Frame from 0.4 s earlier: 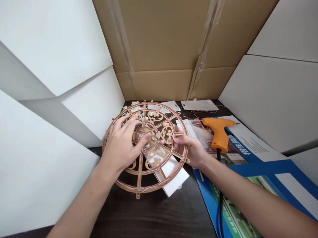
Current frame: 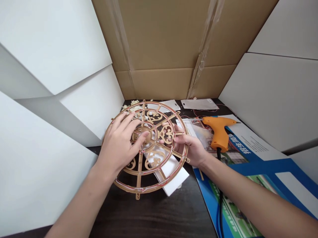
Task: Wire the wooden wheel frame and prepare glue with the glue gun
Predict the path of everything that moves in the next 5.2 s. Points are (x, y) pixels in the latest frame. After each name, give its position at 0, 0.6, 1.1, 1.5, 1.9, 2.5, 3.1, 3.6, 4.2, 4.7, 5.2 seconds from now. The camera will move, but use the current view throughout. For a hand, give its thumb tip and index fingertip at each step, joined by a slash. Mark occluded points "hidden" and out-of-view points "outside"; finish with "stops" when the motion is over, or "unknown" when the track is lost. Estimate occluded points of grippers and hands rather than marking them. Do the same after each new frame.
wooden wheel frame with red wire: (145, 139) (144, 138) (144, 139) (144, 139) (144, 138) (144, 144) (142, 143) (138, 144) (143, 144) (143, 143) (150, 143)
left hand: (147, 132)/(142, 122) (145, 131)/(143, 121) (147, 131)/(143, 121) (148, 131)/(143, 122) (149, 132)/(144, 121) (136, 125)/(129, 117) (127, 120)/(117, 112) (123, 119)/(112, 112) (126, 120)/(115, 113) (126, 120)/(115, 113) (132, 124)/(122, 115)
right hand: (173, 141)/(163, 124) (173, 141)/(164, 124) (173, 141)/(165, 125) (172, 142)/(166, 128) (172, 135)/(166, 127) (176, 137)/(172, 129) (177, 134)/(172, 128) (174, 136)/(171, 127) (174, 134)/(172, 129) (175, 134)/(173, 128) (178, 132)/(176, 128)

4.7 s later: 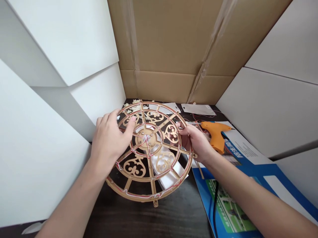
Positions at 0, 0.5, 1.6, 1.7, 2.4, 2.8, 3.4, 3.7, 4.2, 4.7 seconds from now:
wooden wheel frame with red wire: (147, 141) (154, 141) (176, 136) (172, 128) (167, 123) (167, 123) (167, 122) (165, 123) (165, 123) (169, 125)
left hand: (133, 118)/(120, 109) (139, 121)/(127, 112) (146, 128)/(143, 120) (143, 126)/(138, 119) (138, 126)/(126, 121) (140, 128)/(126, 125) (140, 124)/(128, 122) (138, 128)/(126, 127) (137, 123)/(130, 118) (143, 128)/(137, 122)

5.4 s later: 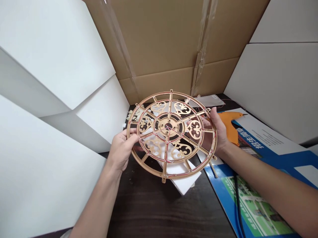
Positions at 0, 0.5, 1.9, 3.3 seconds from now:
left hand: (143, 136)/(142, 133) (142, 134)/(141, 132) (150, 137)/(145, 133) (148, 137)/(144, 132)
right hand: (214, 107)/(192, 117) (212, 107)/(192, 118) (206, 106)/(187, 110) (205, 108)/(187, 109)

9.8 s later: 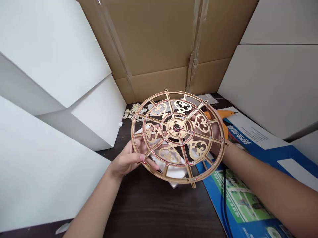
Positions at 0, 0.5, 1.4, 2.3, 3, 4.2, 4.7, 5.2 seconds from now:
wooden wheel frame with red wire: (177, 130) (159, 110) (151, 106) (153, 108) (152, 108) (153, 106) (154, 104) (151, 109)
left hand: (150, 157)/(158, 136) (144, 142)/(137, 119) (149, 138)/(144, 125) (151, 138)/(147, 124) (150, 138)/(144, 123) (151, 138)/(140, 115) (153, 139)/(152, 132) (148, 139)/(143, 123)

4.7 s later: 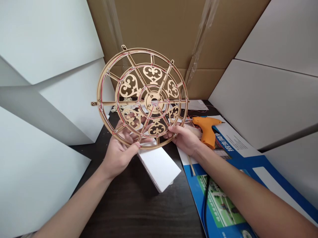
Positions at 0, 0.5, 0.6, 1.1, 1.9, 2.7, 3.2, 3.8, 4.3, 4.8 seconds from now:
wooden wheel frame with red wire: (150, 100) (147, 105) (145, 107) (135, 106) (137, 105) (137, 104) (137, 106) (139, 104) (140, 104) (146, 105)
left hand: (145, 138)/(144, 130) (140, 138)/(135, 119) (134, 134)/(130, 116) (119, 126)/(119, 118) (120, 126)/(120, 122) (121, 128)/(120, 119) (120, 128)/(119, 120) (123, 129)/(119, 118) (124, 129)/(122, 118) (129, 131)/(130, 128)
right hand: (167, 128)/(171, 129) (170, 125)/(168, 129) (171, 127)/(169, 132) (165, 136)/(159, 135) (165, 136)/(160, 138) (166, 136)/(161, 138) (171, 129)/(161, 136) (172, 125)/(167, 135) (168, 127)/(165, 133) (165, 131)/(163, 130)

